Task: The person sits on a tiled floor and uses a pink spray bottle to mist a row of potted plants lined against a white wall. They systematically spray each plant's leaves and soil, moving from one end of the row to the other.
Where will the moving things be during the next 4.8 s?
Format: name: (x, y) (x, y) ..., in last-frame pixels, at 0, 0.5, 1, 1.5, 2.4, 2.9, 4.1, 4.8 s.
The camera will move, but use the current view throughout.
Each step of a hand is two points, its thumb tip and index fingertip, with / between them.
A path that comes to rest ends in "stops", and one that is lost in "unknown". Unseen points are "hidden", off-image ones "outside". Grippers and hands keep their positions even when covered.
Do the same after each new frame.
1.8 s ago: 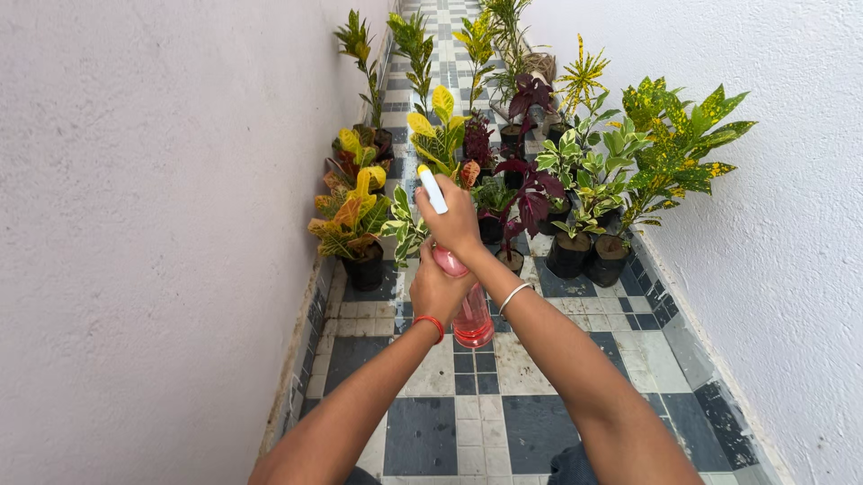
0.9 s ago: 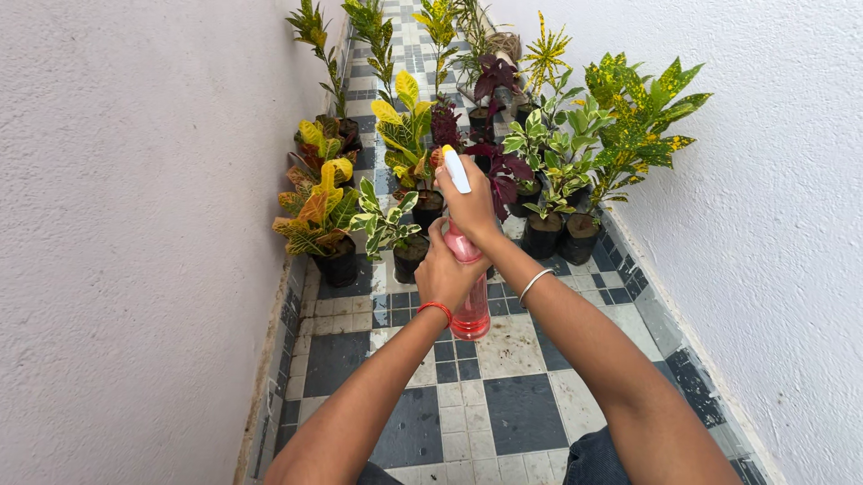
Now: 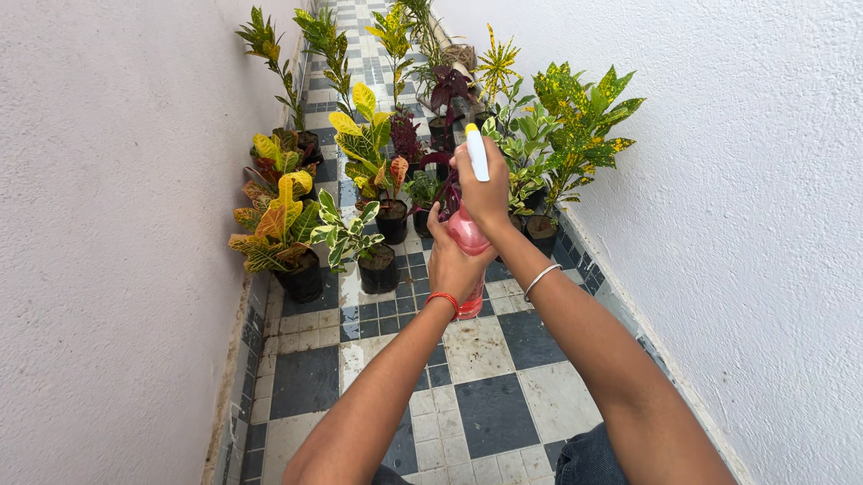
pink spray bottle: (468, 233) (487, 244) (492, 246) (489, 258) (430, 287) (412, 291) (379, 301) (402, 309)
left hand: (502, 246)/(433, 205) (518, 258)/(463, 220) (525, 262)/(474, 226) (518, 274)/(471, 239) (458, 297)/(409, 273) (439, 306)/(395, 279) (409, 307)/(361, 291) (432, 318)/(387, 302)
right hand: (461, 146)/(460, 152) (478, 162)/(480, 163) (490, 174)/(497, 170) (485, 185)/(490, 186) (405, 210)/(412, 216) (390, 215)/(396, 221) (331, 238)/(337, 234) (360, 245)/(368, 246)

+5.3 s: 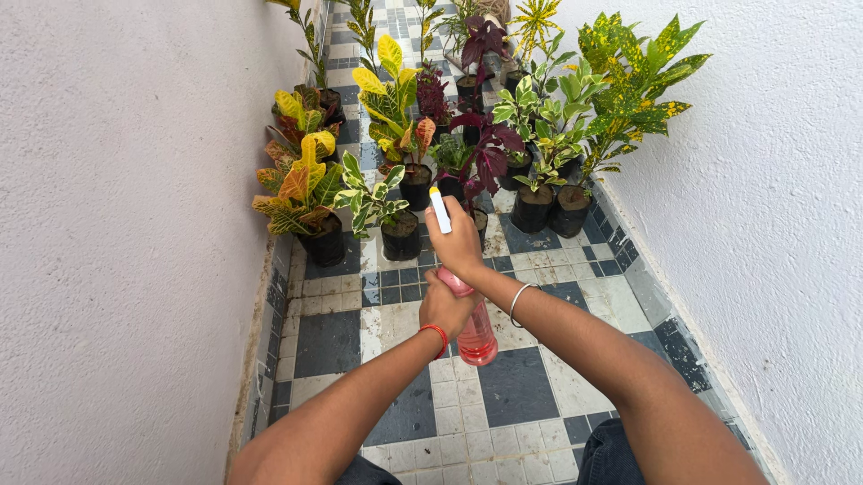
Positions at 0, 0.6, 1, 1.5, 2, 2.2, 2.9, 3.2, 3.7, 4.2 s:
pink spray bottle: (457, 283) (495, 276) (519, 268) (531, 270) (560, 233) (567, 259) (557, 291) (539, 301) (493, 328) (460, 334)
left hand: (487, 293)/(439, 272) (524, 293)/(476, 266) (539, 294)/(497, 260) (547, 299)/(510, 261) (593, 247)/(547, 204) (596, 271)/(552, 231) (589, 307)/(550, 265) (566, 311)/(534, 278) (523, 331)/(484, 307) (492, 327)/(447, 317)
right hand: (428, 208)/(435, 212) (476, 198)/(479, 209) (520, 186)/(519, 194) (536, 189)/(538, 200) (570, 134)/(574, 132) (593, 167)/(588, 167) (569, 219)/(575, 219) (546, 228)/(550, 231) (486, 260)/(486, 255) (430, 284)/(431, 277)

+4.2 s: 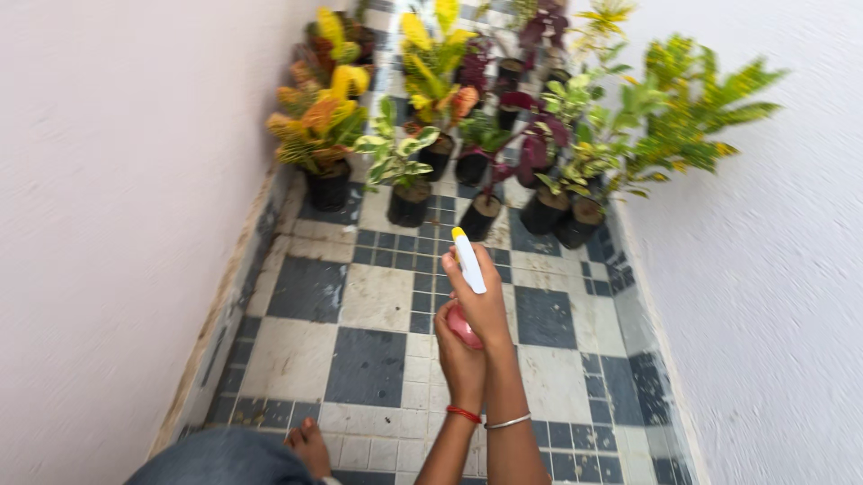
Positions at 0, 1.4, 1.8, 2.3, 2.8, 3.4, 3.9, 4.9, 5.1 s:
pink spray bottle: (464, 321) (432, 315) (433, 317) (457, 319) (471, 321) (487, 323) (515, 319) (564, 316) (545, 312)
left hand: (497, 322)/(455, 300) (464, 324)/(426, 296) (472, 327)/(429, 295) (491, 332)/(451, 295) (505, 339)/(462, 296) (520, 342)/(479, 299) (546, 343)/(509, 292) (584, 338)/(558, 289) (570, 333)/(540, 285)
right hand: (449, 262)/(451, 256) (418, 261)/(434, 239) (431, 245)/(438, 238) (466, 246)/(475, 237) (474, 247)/(485, 239) (508, 248)/(508, 248) (545, 245)/(544, 243) (609, 236)/(599, 247) (571, 232)/(575, 237)

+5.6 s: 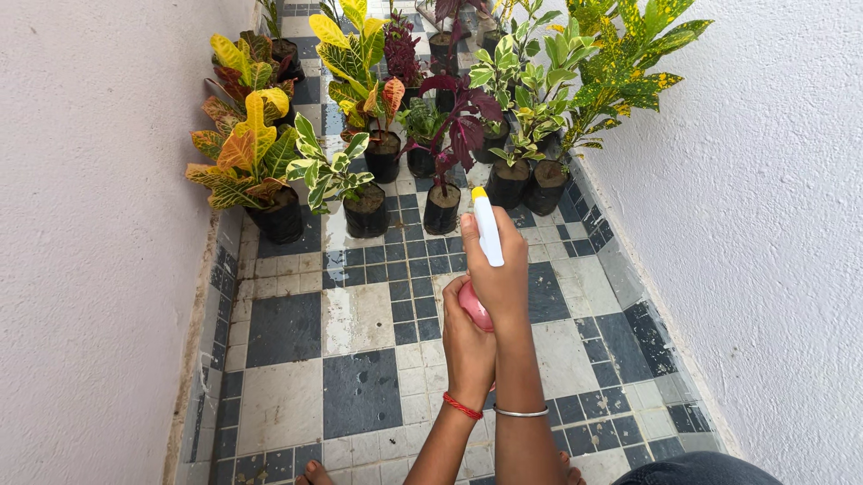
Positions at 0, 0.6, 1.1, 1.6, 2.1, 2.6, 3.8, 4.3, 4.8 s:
pink spray bottle: (476, 300) (429, 304) (397, 307) (390, 315) (397, 325) (411, 332) (482, 313) (512, 308) (542, 305)
left hand: (515, 306)/(470, 277) (454, 304)/(421, 288) (443, 300)/(397, 293) (432, 307)/(398, 309) (439, 321)/(400, 323) (447, 326)/(408, 320) (509, 319)/(478, 292) (534, 314)/(505, 289) (567, 317)/(535, 285)
right hand: (465, 216)/(467, 225) (403, 229)/(411, 243) (349, 247)/(357, 241) (307, 280)/(322, 267) (328, 284)/(336, 279) (385, 269)/(392, 276) (485, 237)/(488, 241) (527, 235)/(520, 249) (570, 231)/(561, 241)

